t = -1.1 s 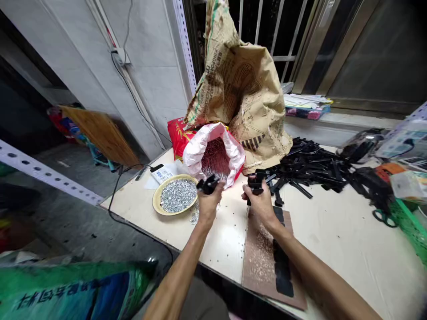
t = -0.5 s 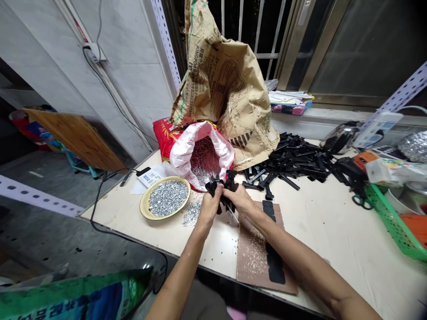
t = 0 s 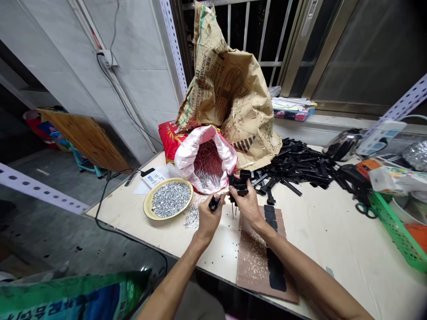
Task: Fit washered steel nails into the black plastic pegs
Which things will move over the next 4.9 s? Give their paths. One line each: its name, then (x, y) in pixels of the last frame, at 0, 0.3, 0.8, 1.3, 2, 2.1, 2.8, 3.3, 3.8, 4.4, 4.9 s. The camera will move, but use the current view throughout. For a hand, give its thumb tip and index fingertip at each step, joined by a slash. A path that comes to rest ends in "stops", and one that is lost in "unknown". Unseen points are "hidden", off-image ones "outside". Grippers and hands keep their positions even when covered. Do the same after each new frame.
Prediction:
bunch of black plastic pegs: (214, 203) (200, 198) (189, 197) (205, 197) (220, 182) (224, 179) (229, 179) (244, 169) (254, 183) (272, 195) (267, 192)
bunch of black plastic pegs with nails: (239, 185) (236, 187) (236, 187) (236, 189) (231, 176) (235, 172) hidden hidden hidden hidden hidden
black plastic peg with nail: hidden hidden hidden hidden hidden (257, 208) (257, 208) (260, 215) (307, 196) (306, 197) hidden
left hand: (218, 189)/(216, 197) (215, 191)/(216, 195) (211, 191)/(216, 191) (218, 189)/(218, 181) (233, 191)/(230, 189) (236, 185)/(233, 184) (236, 186)/(234, 173) (243, 175)/(249, 161) (248, 186)/(260, 176) (272, 201)/(269, 186) (220, 203)/(221, 203)

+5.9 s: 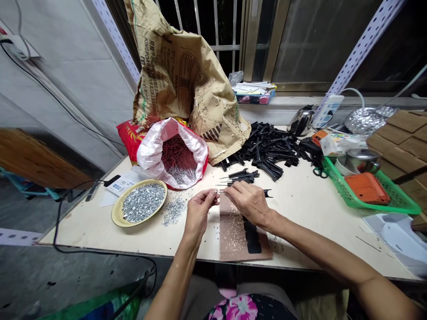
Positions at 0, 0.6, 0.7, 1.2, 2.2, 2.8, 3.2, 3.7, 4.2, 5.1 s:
black plastic peg with nail: (250, 192) (257, 192) (258, 193) (258, 196) (265, 203) (276, 196) (274, 214) (276, 194) (275, 205) (279, 218)
left hand: (216, 193)/(217, 191) (226, 191)/(227, 190) (226, 191)/(226, 190) (228, 191)/(228, 190) (238, 194)/(236, 196) (238, 199)/(236, 193) (236, 212)/(234, 199) stops
right hand: (229, 193)/(227, 194) (236, 193)/(236, 193) (236, 192)/(236, 193) (237, 194)/(236, 192) (246, 198)/(243, 197) (259, 194)/(256, 193) (260, 214)/(259, 216) (263, 207)/(262, 212) (262, 213)/(261, 216) (262, 222)/(263, 223)

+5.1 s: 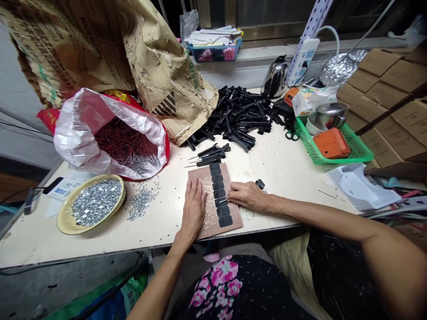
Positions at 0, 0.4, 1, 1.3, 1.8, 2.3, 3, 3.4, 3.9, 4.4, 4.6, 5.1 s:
black plastic peg with nail: (245, 192) (246, 193) (278, 181) stops
black plastic peg with nail: hidden hidden (214, 161) (211, 158) (204, 156) (205, 171) (217, 173) (223, 175) (227, 175) stops
left hand: (205, 193)/(202, 181) (205, 193)/(201, 181) (199, 197)/(198, 184) (150, 197)/(153, 192) (153, 185)/(157, 187) (166, 176)/(168, 177) (181, 175)/(181, 171) (190, 174)/(189, 171) (195, 174)/(195, 173) (198, 175)/(198, 177) stops
right hand: (229, 199)/(231, 199) (230, 200)/(230, 199) (210, 168)/(212, 168) (191, 167)/(195, 168) (189, 163)/(184, 162) (183, 177)/(179, 175) (195, 176)/(193, 175) (202, 175)/(202, 176) (206, 175)/(206, 176) (208, 176)/(209, 177) stops

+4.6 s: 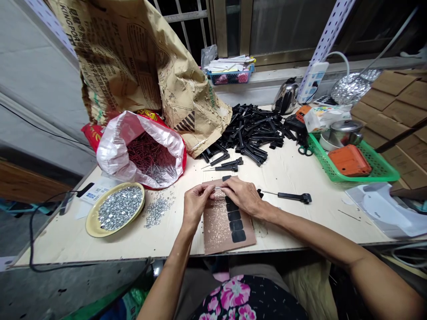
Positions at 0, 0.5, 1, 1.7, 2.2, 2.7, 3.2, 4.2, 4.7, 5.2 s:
black plastic peg with nail: (242, 190) (243, 191) (246, 188) (247, 192) (248, 191) (249, 191) (249, 189) (248, 188) (248, 189) (253, 174)
left hand: (215, 186)/(215, 189) (216, 188)/(214, 191) (219, 189)/(217, 192) (221, 186)/(219, 188) (221, 185)/(220, 187) (223, 186)/(221, 188) (224, 187)/(223, 188) (224, 186)/(224, 189) (226, 188)/(224, 193) (220, 199)/(217, 187)
right hand: (223, 189)/(224, 189) (224, 190)/(225, 190) (227, 188)/(226, 189) (229, 189)/(228, 188) (229, 188)/(226, 186) (231, 188)/(230, 189) (232, 188)/(231, 188) (229, 188)/(229, 188) (231, 189)/(231, 190) (238, 183)/(240, 186)

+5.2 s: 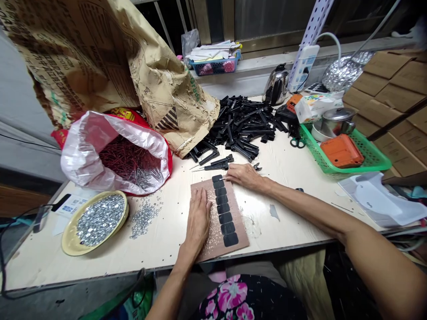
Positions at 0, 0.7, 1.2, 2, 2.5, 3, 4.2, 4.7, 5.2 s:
black plastic peg with nail: (244, 173) (245, 200) (245, 191) (270, 170) stops
black plastic peg with nail: (215, 167) (215, 167) (215, 167) (218, 167) (215, 165) (204, 166) (221, 191) (221, 194) (221, 197)
left hand: (210, 203)/(207, 190) (211, 202)/(209, 189) (211, 203)/(209, 189) (197, 206)/(199, 194) (157, 202)/(160, 202) (154, 202)/(157, 203) (187, 190)/(187, 185) (190, 191)/(191, 188) (193, 192)/(194, 189)
right hand: (228, 184)/(231, 187) (231, 199)/(235, 205) (230, 196)/(229, 197) (208, 172)/(211, 171) (201, 170)/(204, 172) (195, 176)/(185, 175) (199, 192)/(198, 189) (201, 194)/(199, 191) (203, 194)/(197, 191)

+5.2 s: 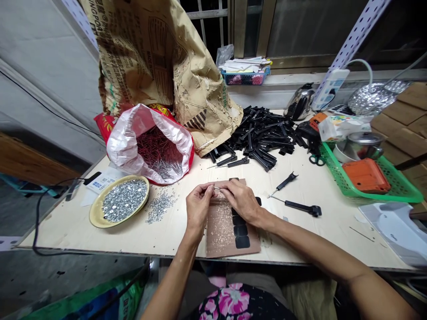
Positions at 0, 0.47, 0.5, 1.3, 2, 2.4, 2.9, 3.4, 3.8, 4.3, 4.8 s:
black plastic peg with nail: (242, 196) (252, 195) (254, 194) (265, 197) (266, 200) (266, 201) (286, 205) (285, 199) stops
black plastic peg with nail: (239, 162) (239, 162) (239, 162) (239, 162) (239, 162) (239, 162) (239, 162) (228, 162) (239, 161) (247, 177) (247, 178)
left hand: (214, 187)/(214, 185) (225, 191)/(225, 188) (227, 192)/(226, 189) (223, 202)/(219, 190) (223, 202)/(220, 189) (224, 202)/(221, 189) (221, 203)/(218, 190) (190, 194)/(191, 187) (175, 177)/(177, 175) (177, 199)/(173, 193) (177, 185)/(177, 187)
right hand: (223, 191)/(218, 187) (235, 193)/(231, 191) (237, 194)/(232, 192) (248, 201)/(247, 203) (249, 201)/(249, 207) (248, 210)/(249, 213) (271, 211)/(270, 212) (226, 168)/(227, 168) (230, 167)/(229, 167) (235, 175)/(232, 176) (235, 176)/(231, 176)

